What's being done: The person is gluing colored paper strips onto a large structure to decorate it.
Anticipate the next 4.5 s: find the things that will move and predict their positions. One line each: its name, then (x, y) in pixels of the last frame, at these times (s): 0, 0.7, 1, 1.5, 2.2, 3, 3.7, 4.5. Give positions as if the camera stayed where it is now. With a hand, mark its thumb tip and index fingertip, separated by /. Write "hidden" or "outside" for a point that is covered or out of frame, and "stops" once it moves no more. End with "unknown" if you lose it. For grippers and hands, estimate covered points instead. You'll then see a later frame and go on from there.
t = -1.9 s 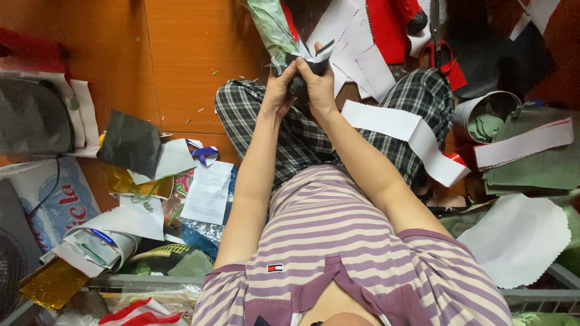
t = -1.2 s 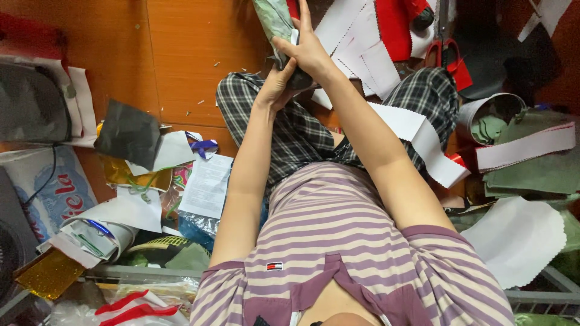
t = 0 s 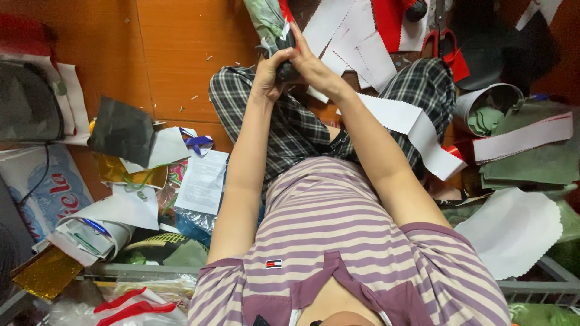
paper-covered bamboo horse frame: (269, 20) (266, 30) (268, 10) outside outside outside (284, 7) (279, 17)
black paper piece: (286, 65) (280, 70) (284, 68) (271, 80) (282, 82) (294, 67) hidden hidden
long red paper strip with white back: (412, 125) (412, 125) (421, 137) (546, 6) outside (399, 67) (358, 73) (349, 53)
left hand: (288, 50)/(287, 43) (282, 51)/(284, 55) (286, 52)/(289, 54) (271, 66)/(277, 68) (280, 71)/(287, 76) (284, 42)/(290, 37) (275, 34)/(288, 51) (269, 66)/(272, 65)
right hand: (290, 54)/(299, 18) (341, 97)/(351, 78) (368, 101)/(375, 100) outside outside (315, 63)/(307, 46) (296, 76)/(280, 60) (322, 77)/(316, 84)

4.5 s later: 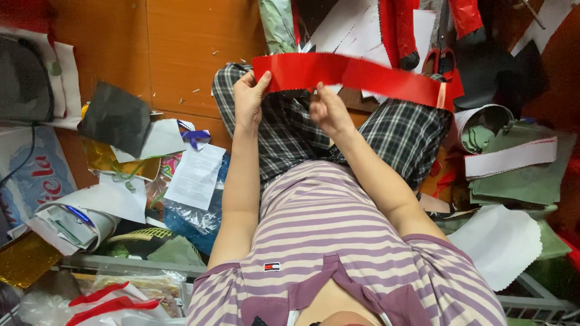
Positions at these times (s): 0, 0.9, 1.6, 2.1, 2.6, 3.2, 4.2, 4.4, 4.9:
paper-covered bamboo horse frame: (279, 25) (279, 25) (282, 25) (286, 28) (285, 28) (283, 11) (283, 21) stops
long red paper strip with white back: (349, 72) (361, 63) (368, 63) (369, 58) (359, 53) (289, 43) (332, 40) (324, 45) (318, 43)
left hand: (267, 72)/(269, 72) (273, 68)/(281, 58) (294, 66)/(296, 58) (274, 66)/(299, 66) (298, 85)/(263, 54) outside (306, 58)/(289, 42) (305, 58)/(291, 44) (305, 58)/(271, 33)
right hand: (318, 87)/(312, 94) (322, 72)/(330, 66) (284, 87)/(308, 55) (278, 59)/(314, 29) (283, 65)/(277, 60) (291, 55)/(301, 48) (320, 53)/(316, 49) (316, 78)/(297, 80) (320, 51)/(313, 43)

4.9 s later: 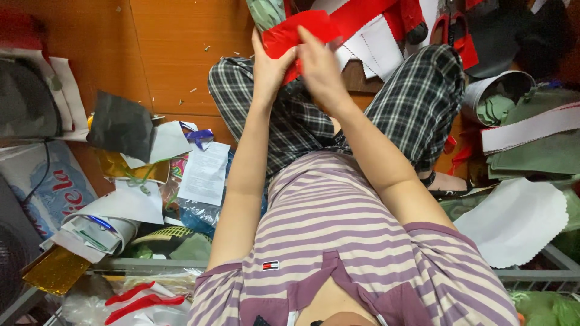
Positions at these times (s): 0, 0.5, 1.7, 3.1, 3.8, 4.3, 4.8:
paper-covered bamboo horse frame: (267, 14) outside outside outside outside outside outside
black paper piece: (296, 88) (302, 87) (291, 98) (294, 102) (298, 103) (303, 108) (311, 106)
long red paper strip with white back: (304, 32) (325, 27) (310, 17) (266, 24) (291, 20) (290, 56) (297, 50)
left hand: (294, 48)/(257, 25) (299, 48)/(274, 20) (298, 39)/(259, 6) outside (297, 19)/outside (295, 24)/outside outside
right hand: (307, 40)/(301, 32) (270, 22)/(265, 27) (303, 19)/(304, 20) (286, 9)/(281, 6) (309, 13)/(303, 15) outside/(261, 1) outside

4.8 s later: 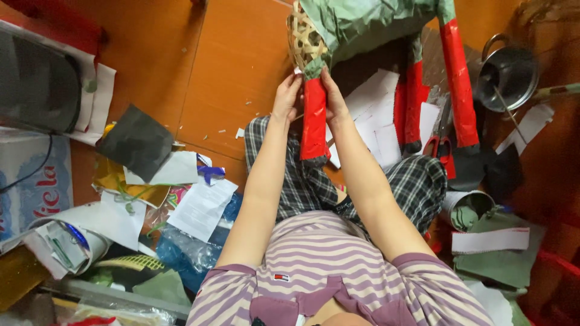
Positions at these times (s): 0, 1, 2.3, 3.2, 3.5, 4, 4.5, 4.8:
paper-covered bamboo horse frame: (362, 25) (374, 25) (366, 26) (374, 15) outside outside (250, 14) (247, 49)
black paper piece: (314, 162) (313, 160) (310, 158) (328, 134) (344, 134) (303, 146) (300, 142) (298, 151)
long red paper strip with white back: (314, 118) (314, 117) (312, 115) (334, 80) (349, 60) (298, 85) (295, 84) (289, 91)
left hand: (300, 76)/(304, 73) (305, 73)/(300, 60) (303, 75)/(302, 74) (307, 110)/(315, 98) (288, 96)/(276, 65) (251, 119)/(230, 87) (243, 118)/(224, 88) (220, 121)/(202, 97)
right hand: (325, 65)/(306, 74) (328, 63)/(307, 75) (328, 62)/(310, 72) (338, 91)/(327, 71) (374, 84)/(336, 70) (301, 117)/(300, 77) (292, 119)/(297, 76) (320, 123)/(314, 90)

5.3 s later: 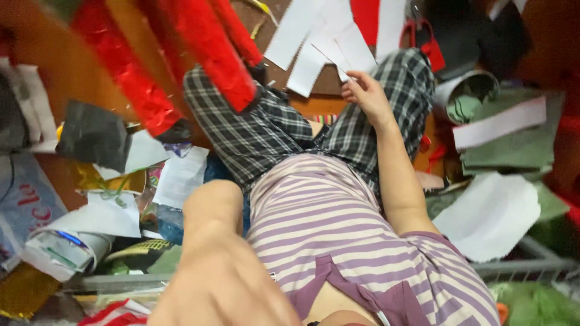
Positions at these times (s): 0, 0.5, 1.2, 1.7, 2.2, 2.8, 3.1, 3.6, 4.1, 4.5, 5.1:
red paper strip with white back: (500, 123) (500, 123) (461, 142) (482, 156) (489, 143) (388, 88) (289, 100) (288, 103) (276, 92) (291, 75) (377, 118)
red paper strip with white back: hidden hidden hidden hidden hidden hidden hidden hidden (316, 76) (312, 15) (449, 101)
left hand: outside (230, 313)/(208, 291) (242, 298)/(214, 279) unknown
right hand: (350, 82)/(346, 75) (359, 81)/(352, 73) (430, 149)/(458, 143) (478, 158)/(477, 159) (493, 155)/(495, 157) (374, 133)/(377, 130) (299, 166)/(298, 162) (300, 101)/(304, 103) (325, 86)/(321, 90) (297, 104)/(295, 91) (466, 107)/(469, 101)

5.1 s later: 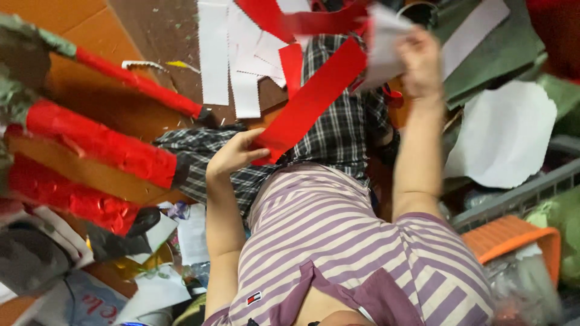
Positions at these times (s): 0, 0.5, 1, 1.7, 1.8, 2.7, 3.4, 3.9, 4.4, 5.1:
red paper strip with white back: (308, 104) (283, 88) (273, 87) (258, 67) (260, 66) (281, 111) (276, 138) (268, 118) (280, 96) (245, 59)
red paper strip with white back: (381, 45) (461, 48) (425, 75) stops
left hand: (269, 151)/(275, 136) (273, 114)/(278, 110) (252, 88)/(247, 79) (209, 58)/(212, 49) (215, 61)/(216, 50) (270, 134)/(266, 133) (269, 134)/(266, 131) (252, 113)/(259, 105) (293, 141)/(296, 135) (258, 107)/(262, 94)
right hand: (399, 41)/(400, 33) (457, 62)/(470, 47) (262, 44)/(254, 37) (276, 4)/(273, 18) (274, 7)/(267, 19) (271, 124)/(277, 127) (270, 109)/(276, 112) (259, 77)/(265, 88) (274, 50)/(252, 64) outside

